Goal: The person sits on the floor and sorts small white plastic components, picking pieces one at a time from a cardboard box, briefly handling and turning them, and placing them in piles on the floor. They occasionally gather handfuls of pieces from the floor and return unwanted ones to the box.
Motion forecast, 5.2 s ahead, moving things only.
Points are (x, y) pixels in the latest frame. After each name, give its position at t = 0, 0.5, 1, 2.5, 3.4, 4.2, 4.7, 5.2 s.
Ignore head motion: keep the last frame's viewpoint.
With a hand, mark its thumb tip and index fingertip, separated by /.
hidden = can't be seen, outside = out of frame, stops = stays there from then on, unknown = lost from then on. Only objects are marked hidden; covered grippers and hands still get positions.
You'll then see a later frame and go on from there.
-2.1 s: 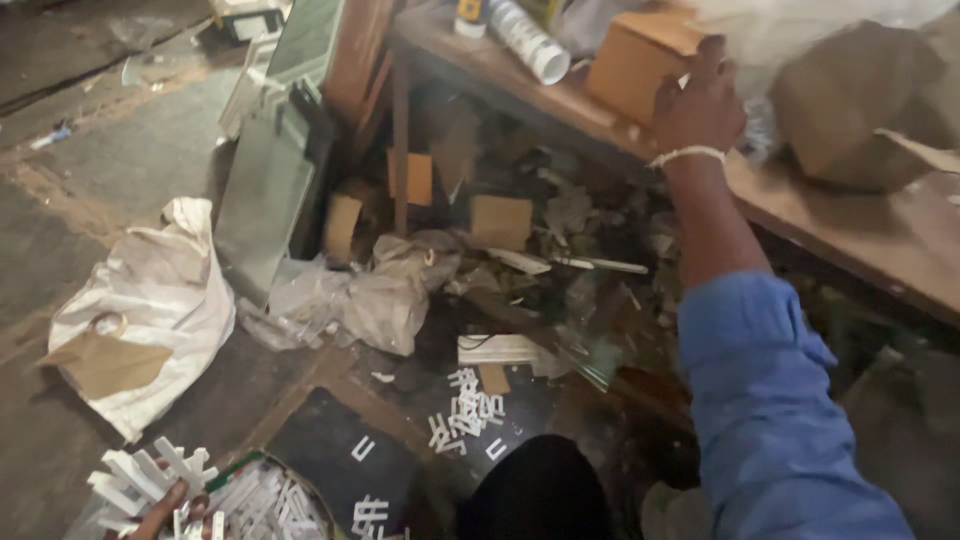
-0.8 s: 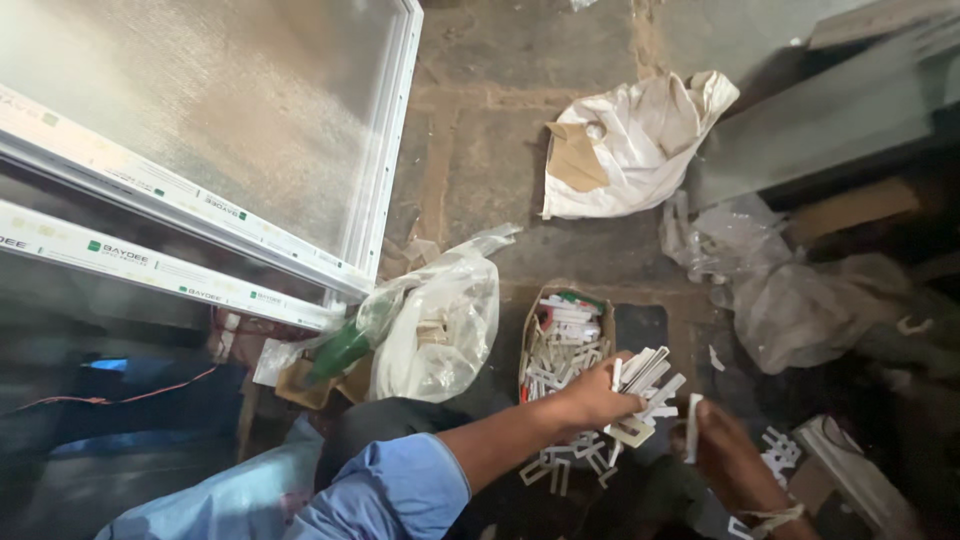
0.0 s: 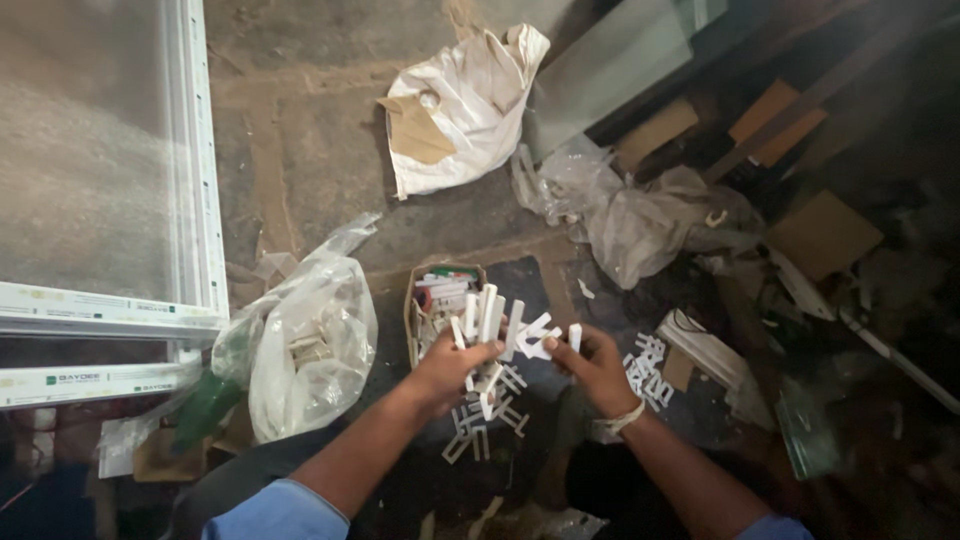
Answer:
bunch of white plastic pieces: (487, 330) (489, 337) (483, 333) (469, 322) (527, 308) (491, 392) (461, 342) (497, 331)
small white plastic clip: (574, 339) (575, 337) (588, 340) (638, 322) hidden hidden hidden hidden
white U-shaped plastic clip: (537, 336) (543, 343) (572, 349) hidden hidden hidden hidden hidden
left hand: (500, 347)/(505, 327) (501, 353)/(506, 332) (497, 346)/(501, 335) (484, 333)/(485, 317) (537, 325)/(548, 315) (498, 408)/(498, 365) (481, 352)/(481, 333) (518, 345)/(519, 325)
right hand: (549, 345)/(548, 349) (562, 342)/(553, 344) (586, 339)/(572, 359) (622, 335)/(622, 320) (492, 494)/(489, 480) (520, 380)/(519, 372) (589, 379)/(594, 370) (656, 377)/(655, 371)

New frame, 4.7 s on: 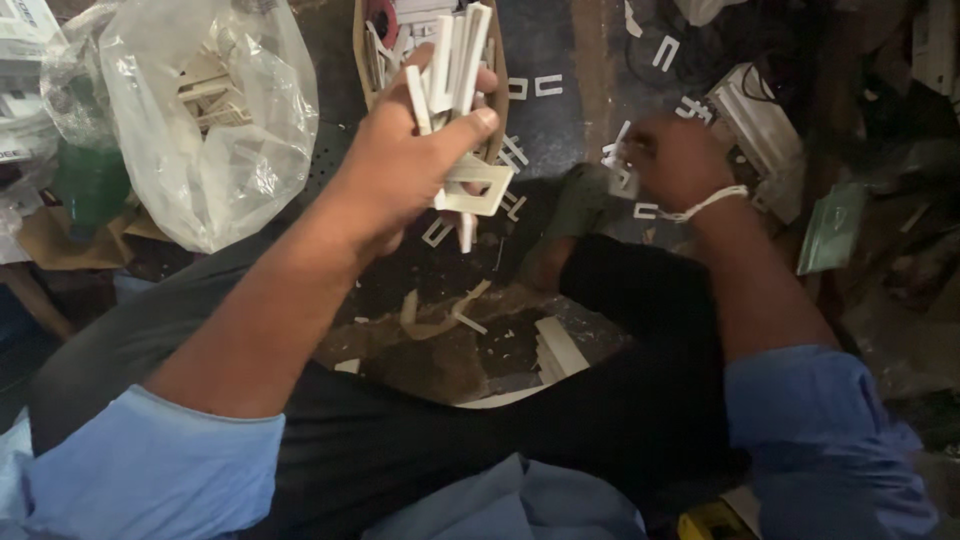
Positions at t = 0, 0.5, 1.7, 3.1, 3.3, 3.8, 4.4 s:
bunch of white plastic pieces: (458, 98) (527, 80) (510, 113) (537, 165) (547, 174) (526, 139) (530, 153)
long white plastic strip: hidden hidden hidden (576, 142) (593, 158) (629, 147) (622, 142)
left hand: (492, 119)/(492, 81) (563, 112)/(567, 71) (537, 137)/(539, 104) (564, 172)/(567, 171) (575, 190)/(575, 183) (564, 145)/(576, 140) (566, 156)/(568, 148)
right hand: (623, 152)/(631, 138) (705, 151)/(705, 142) (691, 144)/(718, 112) (720, 102)/(726, 121) (644, 161)/(632, 151) (645, 148)/(629, 134) (639, 144)/(643, 107)

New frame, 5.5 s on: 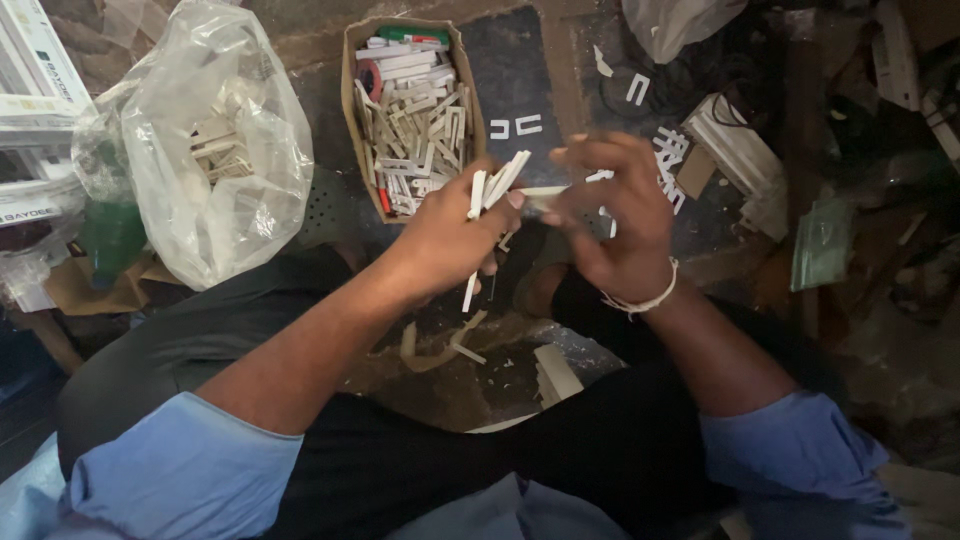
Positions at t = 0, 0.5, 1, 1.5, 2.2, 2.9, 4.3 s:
bunch of white plastic pieces: (492, 192) (402, 138) (517, 216) (226, 123) (371, 115) (451, 236) (440, 191)
long white plastic strip: (547, 193) (614, 168) (617, 147) (648, 96) (491, 310) hidden hidden
left hand: (520, 198)/(515, 185) (437, 151)/(441, 137) (515, 230)/(513, 218) (217, 145)/(202, 123) (373, 127)/(354, 107) (463, 263)/(482, 260) (413, 155)/(472, 165)
right hand: (560, 202)/(565, 199) (664, 109)/(651, 94) (644, 116)/(643, 97) (643, 67)/(643, 56) (490, 300)/(481, 293) (491, 245)/(484, 210) (446, 208)/(462, 211)

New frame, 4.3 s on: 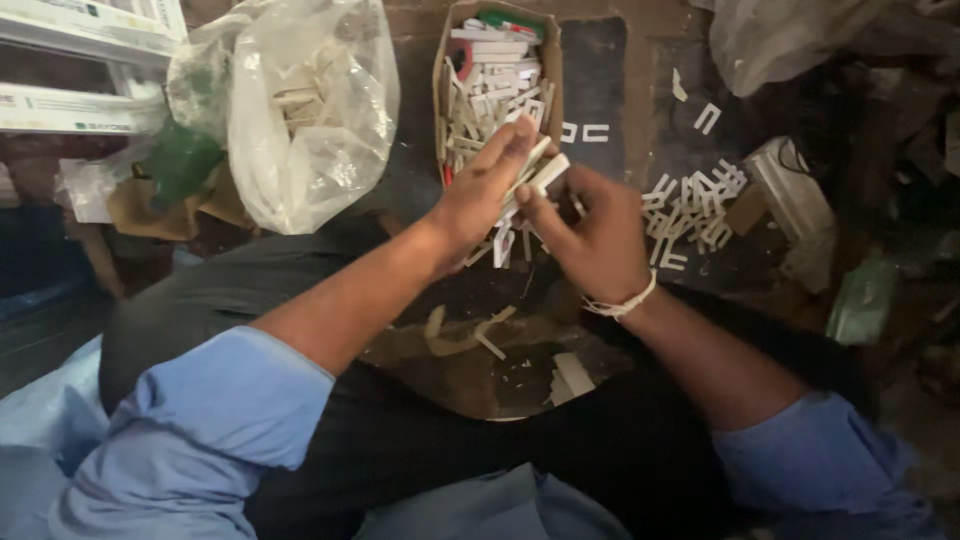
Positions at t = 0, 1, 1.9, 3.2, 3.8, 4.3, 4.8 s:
bunch of white plastic pieces: (528, 172) (518, 117) (572, 134) (580, 115) (603, 152) (581, 164) (583, 172)
white U-shaped plastic clip: hidden hidden hidden (624, 172) (665, 203) (688, 208) hidden
left hand: (518, 130)/(559, 154) (443, 17)/(557, 74) (579, 101)/(619, 85) (604, 118)/(606, 85) (610, 150)/(605, 116) (597, 114)/(585, 131) (609, 159)/(596, 164)
right hand: (531, 190)/(543, 196) (584, 200)/(589, 179) (634, 163)/(630, 181) (639, 189)/(634, 194) (632, 195)/(631, 175) (677, 206)/(688, 199) (587, 211)/(597, 215)

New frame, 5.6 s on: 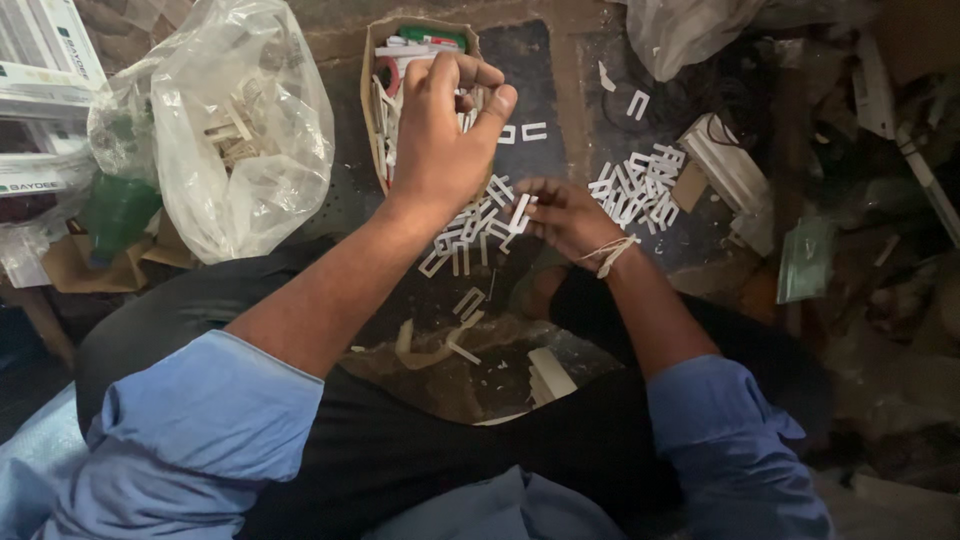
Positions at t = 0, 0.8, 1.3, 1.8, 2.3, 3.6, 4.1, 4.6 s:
white U-shaped plastic clip: (522, 213) (508, 241) hidden hidden hidden hidden hidden hidden
handful of slotted plastic spacers: hidden hidden (415, 145) (514, 135) (470, 182) (478, 274) (504, 201) (495, 156)
wide white U-shaped clip: hidden hidden hidden hidden (534, 198) (580, 139) (532, 195) (498, 153)
cream U-shaped plastic clip: hidden hidden hidden hidden (528, 139) (628, 191) (586, 177) (579, 186)
left hand: (508, 95)/(488, 80) (448, 6)/(438, 1) outside outside (478, 196)/(492, 174) (471, 282)/(465, 269) (522, 185)/(539, 186) (498, 153)/(506, 158)
right hand: (525, 209)/(511, 187) (513, 222)/(527, 206) (392, 155)/(397, 121) (531, 147)/(535, 135) (529, 177)/(525, 165) (616, 131)/(610, 149) (558, 191)/(561, 186) (580, 169)/(566, 137)

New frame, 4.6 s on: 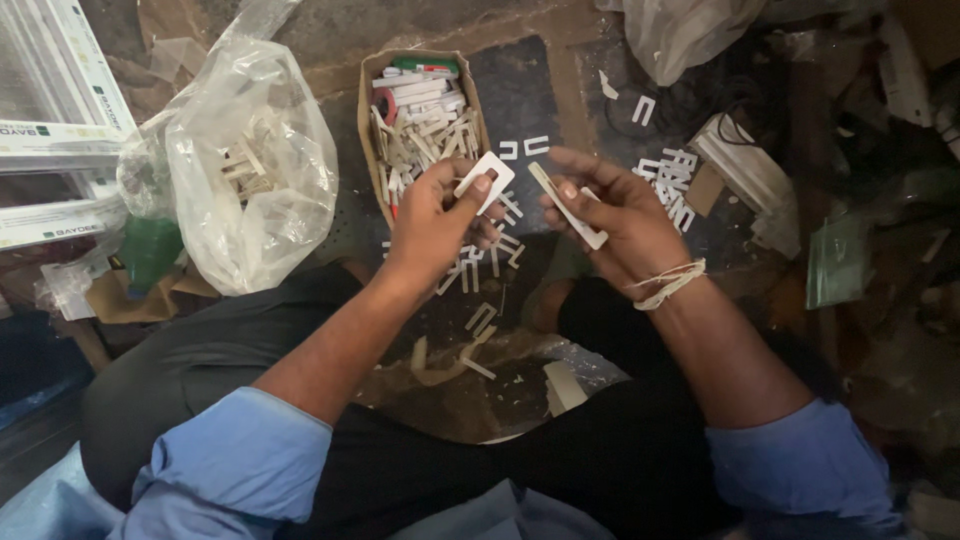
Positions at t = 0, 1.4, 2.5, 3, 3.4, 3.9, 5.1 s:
handful of slotted plastic spacers: (483, 180) (494, 224) hidden (362, 235) (372, 202) (395, 125) (309, 133)
wide white U-shaped clip: (486, 177) (536, 214) hidden hidden hidden hidden hidden
cream U-shaped plastic clip: (567, 206) (603, 199) (711, 323) (676, 300) (866, 274) (540, 295) hidden
left hand: (485, 177)/(495, 181) (523, 218)/(522, 205) (356, 206)/(342, 200) (386, 233)/(380, 229) (447, 203)/(442, 183) (425, 120)/(413, 112) (319, 116)/(300, 71)
right hand: (565, 189)/(551, 157) (558, 205)/(554, 201) (758, 220)/(770, 208) (656, 286)/(668, 284) (783, 292)/(816, 254) (550, 321)/(551, 282) (502, 284)/(493, 235)

